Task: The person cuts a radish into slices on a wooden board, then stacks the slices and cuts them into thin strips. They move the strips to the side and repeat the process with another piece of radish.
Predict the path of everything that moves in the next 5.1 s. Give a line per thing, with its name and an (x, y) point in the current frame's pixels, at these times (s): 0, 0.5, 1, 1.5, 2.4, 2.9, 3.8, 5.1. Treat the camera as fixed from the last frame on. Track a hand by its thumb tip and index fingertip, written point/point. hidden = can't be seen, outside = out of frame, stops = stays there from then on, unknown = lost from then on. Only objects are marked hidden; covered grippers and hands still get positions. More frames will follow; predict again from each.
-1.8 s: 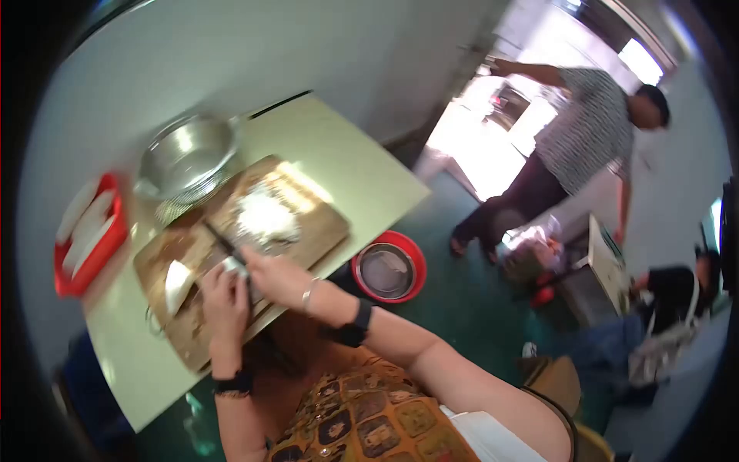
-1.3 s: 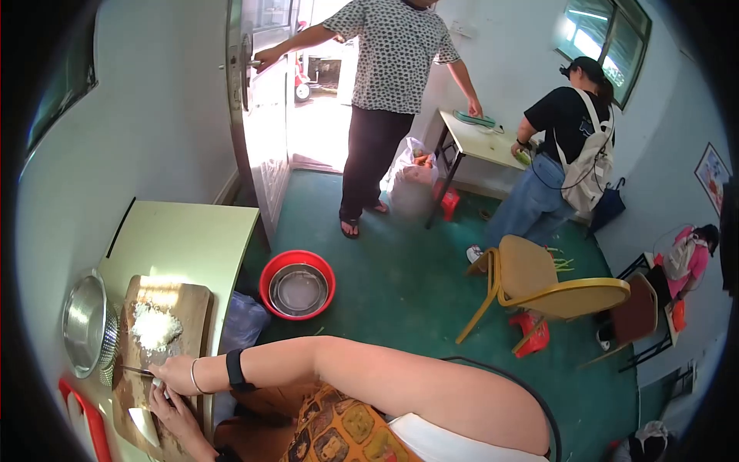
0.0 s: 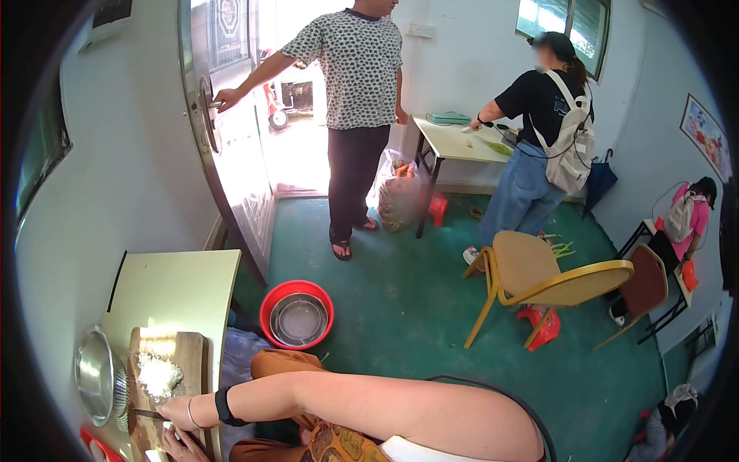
right hand: (175, 424)/(169, 414) (181, 430)/(170, 419) (179, 421)/(170, 409) (173, 415)/(153, 402) (181, 422)/(159, 408) (172, 422)/(155, 412) (179, 411)/(162, 402) (177, 422)/(156, 411)

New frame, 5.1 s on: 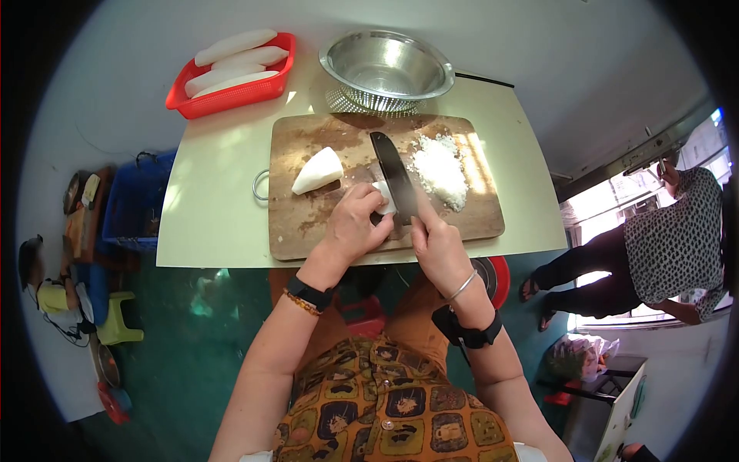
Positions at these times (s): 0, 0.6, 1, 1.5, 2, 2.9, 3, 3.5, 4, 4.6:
right hand: (416, 223)/(420, 187) (411, 203)/(414, 174) (413, 214)/(418, 181) (413, 235)/(419, 199) (408, 197)/(410, 168) (409, 219)/(414, 182) (410, 226)/(417, 189) (403, 206)/(407, 177) (411, 217)/(413, 183) (397, 217)/(405, 184)

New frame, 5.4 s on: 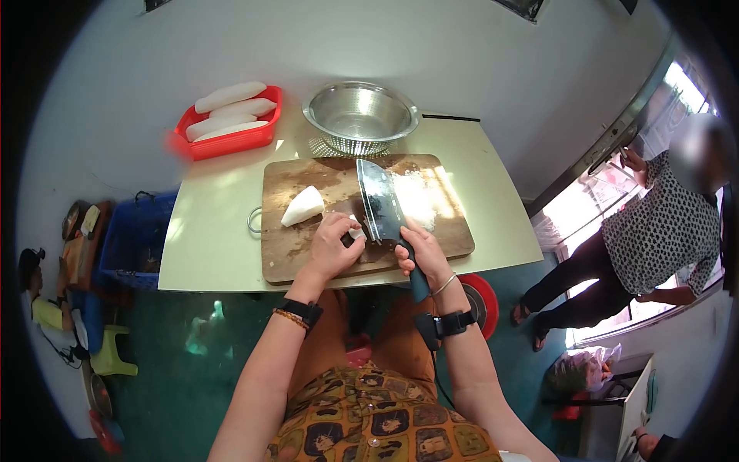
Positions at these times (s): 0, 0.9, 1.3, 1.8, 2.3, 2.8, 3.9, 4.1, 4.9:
black cleaver with dark handle: (383, 208) (388, 194) (382, 199) (383, 197) (383, 199) (384, 199) (400, 198) stops
left hand: (360, 238)/(357, 227) (338, 191)/(359, 192) (340, 182)/(376, 191) (347, 178)/(384, 188) (348, 184)/(383, 190) (350, 180)/(386, 185) (359, 189)/(356, 191) (374, 194)/(371, 193) (384, 205)/(377, 197)
right hand: (402, 230)/(395, 216) (409, 220)/(398, 205) (404, 220)/(392, 207) (406, 219)/(395, 206) (404, 220)/(392, 206) (404, 216)/(393, 204) (414, 215)/(404, 202) stops

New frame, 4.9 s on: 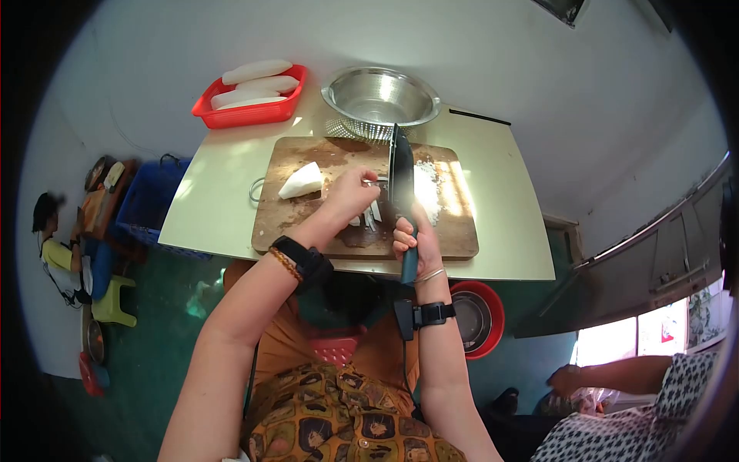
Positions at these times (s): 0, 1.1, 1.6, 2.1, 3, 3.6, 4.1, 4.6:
black cleaver with dark handle: (402, 184) (401, 182) (399, 185) (397, 193) (408, 202) (361, 206) (345, 221) (338, 224)
stack of white radish slices: (354, 218) (354, 218) (354, 218) (354, 218) (354, 218) (330, 217) stops
bunch of thin radish strips: (373, 211) (373, 211) (373, 211) (373, 211) (373, 211) (362, 203) (353, 197) (348, 197)
left hand: (381, 189)/(377, 181) (381, 193)/(377, 192) (375, 193)/(376, 196) (372, 192)/(370, 183) (392, 222)/(390, 207) (328, 210)/(321, 201) (322, 216)/(320, 201) (327, 216)/(323, 204)
right hand: (414, 207)/(407, 194) (414, 208)/(406, 194) (412, 208)/(405, 194) (411, 217)/(410, 199) (418, 231)/(423, 209) (375, 236)/(379, 211) (361, 255)/(365, 230) (357, 260)/(360, 232)

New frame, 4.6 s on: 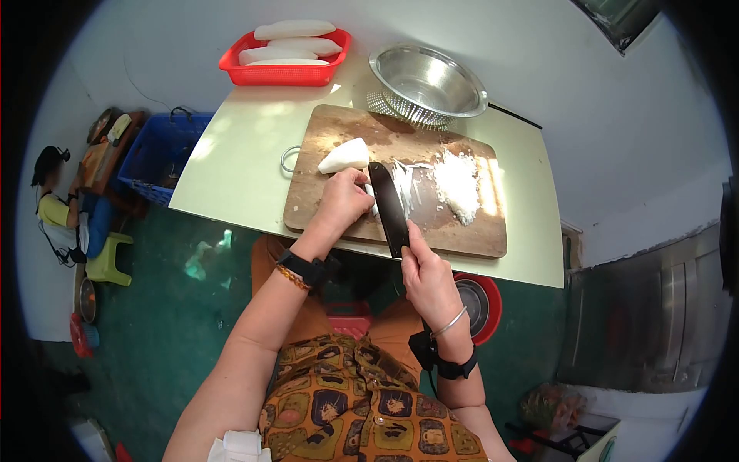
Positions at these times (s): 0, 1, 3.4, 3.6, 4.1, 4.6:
black cleaver with dark handle: (390, 214) (386, 215) (367, 213) (372, 216) (376, 216) (381, 210)
right hand: (407, 254)/(411, 224) (406, 253)/(410, 221) (396, 257)/(393, 229) (398, 259)/(394, 230) (399, 257)/(394, 225) (397, 259)/(402, 226)

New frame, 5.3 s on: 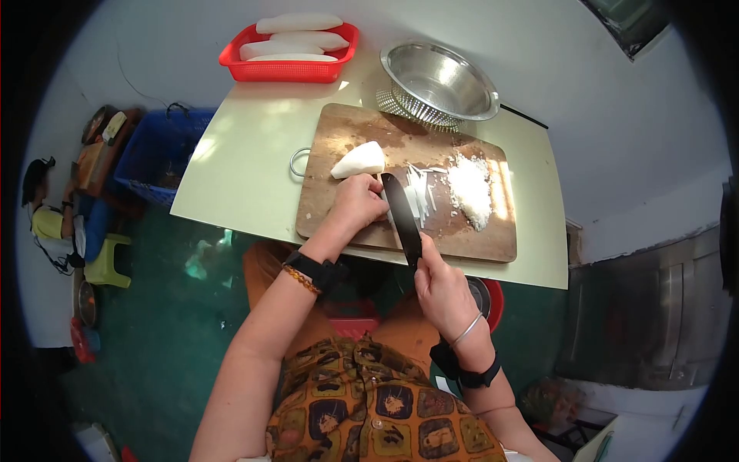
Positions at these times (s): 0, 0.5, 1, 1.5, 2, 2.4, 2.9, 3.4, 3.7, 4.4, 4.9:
black cleaver with dark handle: (403, 224) (401, 221) (400, 221) (402, 222) (407, 229) (405, 224) (419, 215) (400, 196) (399, 195) stops
right hand: (420, 266)/(426, 232) (420, 266)/(424, 232) (418, 264)/(422, 230) (421, 261)/(423, 228) (426, 270)/(426, 243) (422, 265)/(426, 233) (438, 257)/(435, 230) (415, 234)/(415, 214) (412, 231)/(414, 208) (409, 229)/(412, 207) (407, 228)/(416, 228)

